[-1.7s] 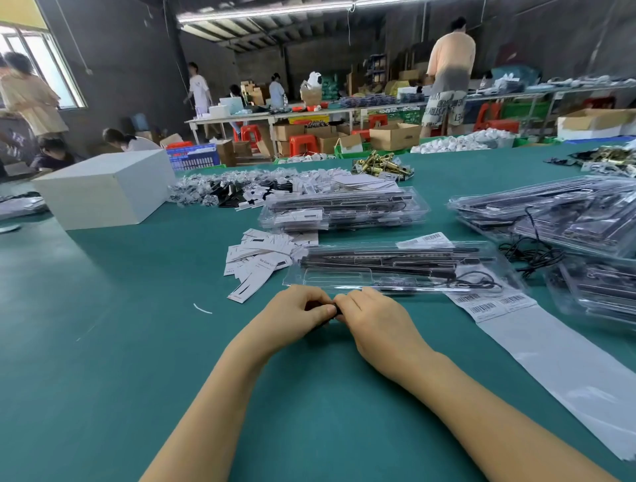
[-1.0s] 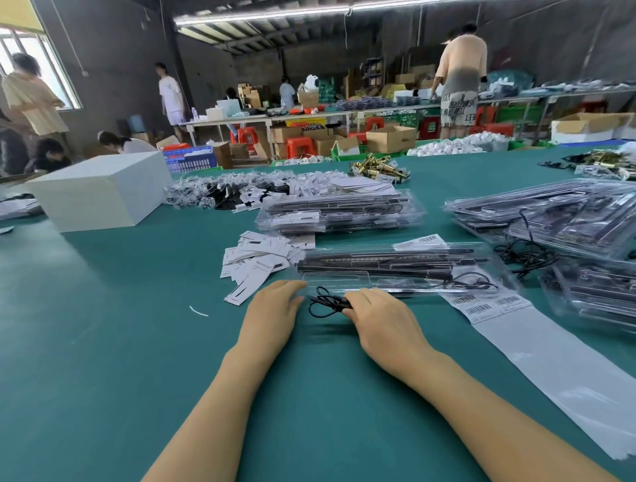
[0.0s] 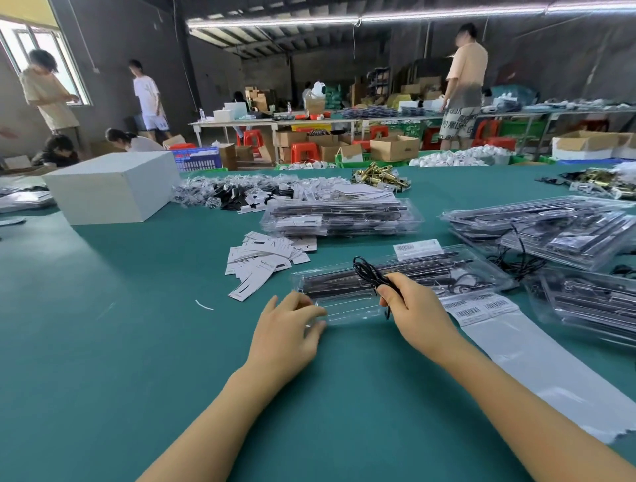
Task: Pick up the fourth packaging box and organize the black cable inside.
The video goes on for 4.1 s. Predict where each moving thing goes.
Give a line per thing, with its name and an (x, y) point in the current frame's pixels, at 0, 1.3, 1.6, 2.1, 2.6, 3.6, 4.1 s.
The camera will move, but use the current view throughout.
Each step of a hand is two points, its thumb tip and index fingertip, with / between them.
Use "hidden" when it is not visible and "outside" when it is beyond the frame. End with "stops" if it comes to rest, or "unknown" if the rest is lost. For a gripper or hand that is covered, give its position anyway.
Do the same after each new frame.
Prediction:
coiled black cable: (376, 278) (371, 281) (343, 307) (333, 310) (338, 308) (352, 310) (352, 311)
left hand: (320, 323)/(324, 315) (308, 287)/(305, 292) (306, 266)/(306, 282) (306, 275)/(307, 289) (339, 326)/(326, 337) (331, 333)/(335, 318) (336, 337)/(335, 319)
right hand: (381, 284)/(382, 300) (381, 291)/(385, 303) (373, 303)/(370, 305) (375, 300)/(363, 307) (377, 330)/(376, 327) (371, 315)/(384, 318) (374, 314)/(380, 321)

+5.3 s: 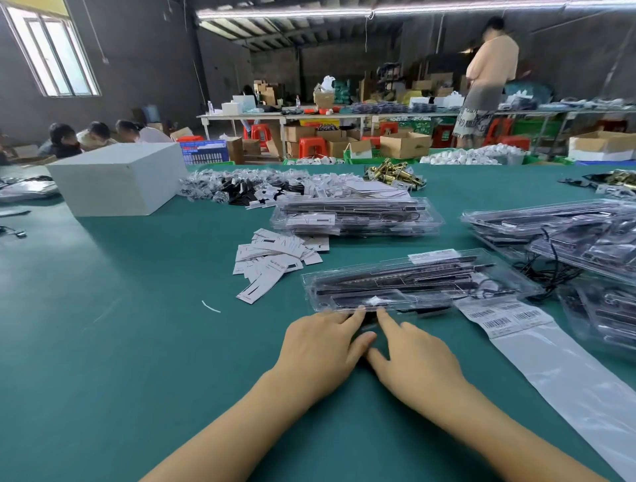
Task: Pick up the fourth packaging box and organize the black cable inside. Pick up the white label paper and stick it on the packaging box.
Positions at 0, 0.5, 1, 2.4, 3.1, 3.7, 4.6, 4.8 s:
white label card: (261, 283) (261, 283) (261, 283) (409, 290) (402, 325) (407, 321) (386, 319) (386, 318)
left hand: (372, 326)/(366, 295) (339, 330)/(367, 295) (329, 328)/(334, 333) (362, 321)/(371, 294) (357, 321)/(363, 291) (364, 324)/(359, 290) (380, 336)/(359, 318) (380, 335)/(358, 316)
right hand: (364, 335)/(377, 292) (363, 271)/(365, 282) (282, 265)/(278, 256) (425, 275)/(430, 278) (418, 325)/(420, 319) (425, 325)/(427, 318) (397, 315)/(401, 320) (387, 336)/(399, 338)

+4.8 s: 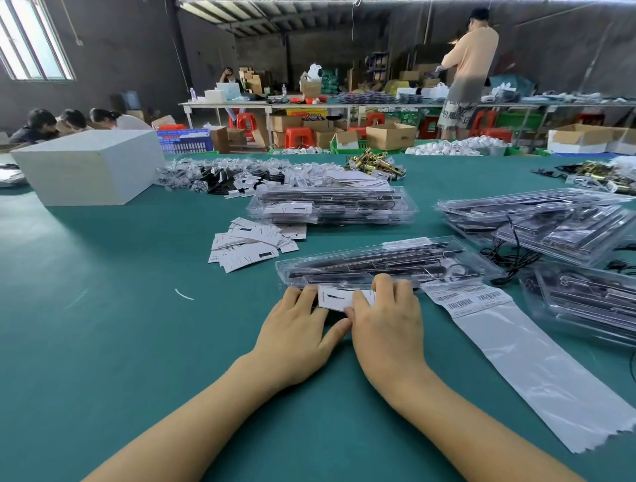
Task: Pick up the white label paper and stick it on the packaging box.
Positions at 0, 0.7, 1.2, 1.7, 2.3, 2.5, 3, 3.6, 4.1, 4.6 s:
coiled black cable: hidden hidden (336, 308) (329, 308) (319, 308) (319, 308) (319, 308) (311, 307) (315, 308) (319, 305)
white label card: (347, 299) (350, 293) (349, 291) (339, 291) (335, 291) (336, 291) (341, 288) stops
left hand: (347, 318)/(330, 301) (352, 328)/(331, 299) (354, 328)/(332, 290) (354, 332)/(332, 305) (346, 338)/(306, 300) (348, 335)/(311, 300) (332, 321)/(323, 304) (309, 304)/(301, 300) (304, 307)/(315, 302) (301, 304)/(313, 298)
right hand: (356, 319)/(366, 321) (366, 342)/(351, 318) (357, 344)/(346, 305) (329, 325)/(322, 290) (324, 329)/(320, 292) (326, 331)/(320, 292) (332, 331)/(324, 291) (324, 333)/(324, 294) (324, 334)/(324, 292) (324, 332)/(325, 287)

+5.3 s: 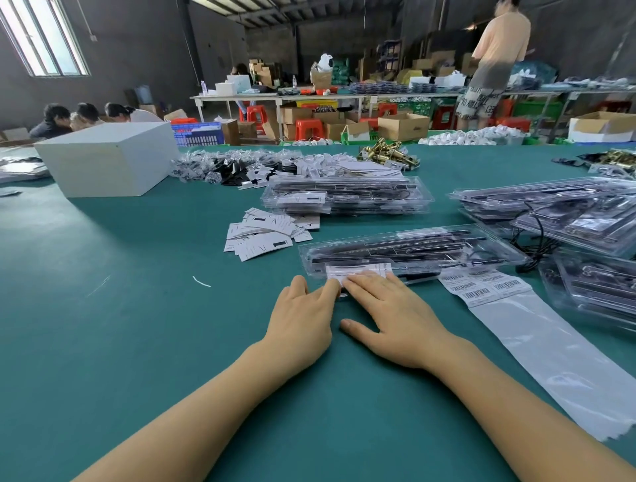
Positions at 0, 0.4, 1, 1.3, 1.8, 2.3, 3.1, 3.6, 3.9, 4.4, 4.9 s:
clear plastic packaging box: (408, 257) (408, 257) (407, 260) (407, 260) (409, 260) (410, 253) (370, 229) (427, 204) (423, 211) (430, 210) (430, 209)
coiled black cable: hidden hidden hidden hidden hidden hidden (346, 252) (369, 242) (365, 252) stops
white label card: (358, 272) (358, 275) (362, 285) (362, 286) (361, 287) (372, 274) (361, 272) (380, 259) (376, 269) stops
left hand: (319, 304)/(332, 285) (306, 289)/(308, 273) (337, 298)/(326, 299) (340, 301)/(326, 298) (328, 303)/(320, 305) (346, 276)/(334, 292) (345, 290)/(337, 296) (332, 264)/(309, 257) (335, 289)/(339, 286) (328, 278)/(334, 283) (327, 274)/(334, 274)
right hand: (341, 319)/(340, 273) (342, 316)/(341, 275) (375, 290)/(383, 307) (394, 290)/(393, 284) (384, 292)/(386, 293) (393, 250)/(377, 267) (377, 260)/(356, 263) (398, 251)/(392, 250) (392, 259)/(388, 253) (391, 261)/(385, 255) (392, 259)/(380, 254)

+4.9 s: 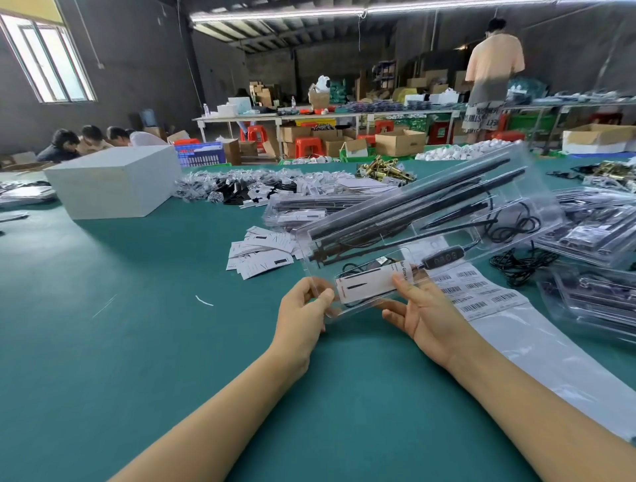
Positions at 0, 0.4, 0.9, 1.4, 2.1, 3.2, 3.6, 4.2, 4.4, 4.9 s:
clear plastic packaging box: (425, 227) (427, 218) (421, 239) (403, 245) (336, 236) (435, 180) (357, 246) (375, 299) stops
coiled black cable: (362, 267) (354, 268) (351, 268) (339, 269) hidden (332, 234) (287, 265) (309, 313) stops
white label card: (374, 282) (366, 282) (362, 283) (345, 283) (298, 236) hidden hidden hidden hidden hidden
barcode label sheet: (523, 323) (523, 323) (523, 323) (523, 323) (523, 323) (523, 323) (523, 323) (523, 323) (523, 323) (499, 338)
left hand: (328, 291)/(334, 291) (323, 291)/(327, 289) (316, 288)/(327, 289) (301, 288)/(310, 284) (254, 222)/(255, 219) (314, 206)/(307, 207) (277, 248)/(279, 253) (290, 285)/(264, 306) (287, 286)/(265, 304) (327, 324)/(322, 283)
right hand: (391, 275)/(379, 271) (384, 277)/(369, 273) (391, 272)/(375, 277) (393, 269)/(376, 283) (365, 293)/(396, 239) (453, 182)/(444, 211) (423, 257)/(422, 259) (382, 295)/(389, 270) (383, 300)/(386, 275) (463, 263)/(458, 259)

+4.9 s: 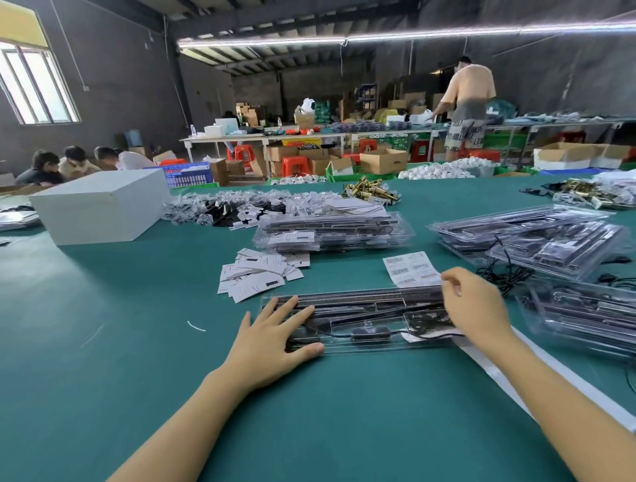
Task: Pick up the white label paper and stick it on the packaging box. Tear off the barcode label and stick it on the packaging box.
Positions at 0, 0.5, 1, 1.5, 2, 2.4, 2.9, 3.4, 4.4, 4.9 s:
clear plastic packaging box: (366, 318) (368, 318) (366, 319) (353, 310) (352, 309) (343, 307) (335, 310) stops
coiled black cable: (301, 336) (301, 336) (301, 336) (287, 328) (288, 328) (287, 327) (278, 326) stops
barcode label sheet: (482, 353) (475, 348) (475, 348) (446, 346) (451, 344) (464, 345) (471, 357) (477, 361) (471, 358) (477, 357)
left hand: (320, 345)/(313, 304) (322, 342)/(314, 303) (320, 343)/(313, 303) (306, 335)/(299, 299) (306, 335)/(299, 299) (306, 331)/(295, 296) (397, 343)/(398, 336) (451, 362)/(450, 338) (436, 346)/(434, 332) (445, 338)/(449, 324)
right hand: (447, 281)/(442, 277) (496, 309)/(486, 292) (513, 334)/(501, 320) (466, 334)/(484, 330) (458, 344)/(475, 321) (476, 345)/(500, 322) (458, 348)/(453, 321) (459, 349)/(457, 332) (479, 350)/(469, 314) (486, 333)/(483, 313)

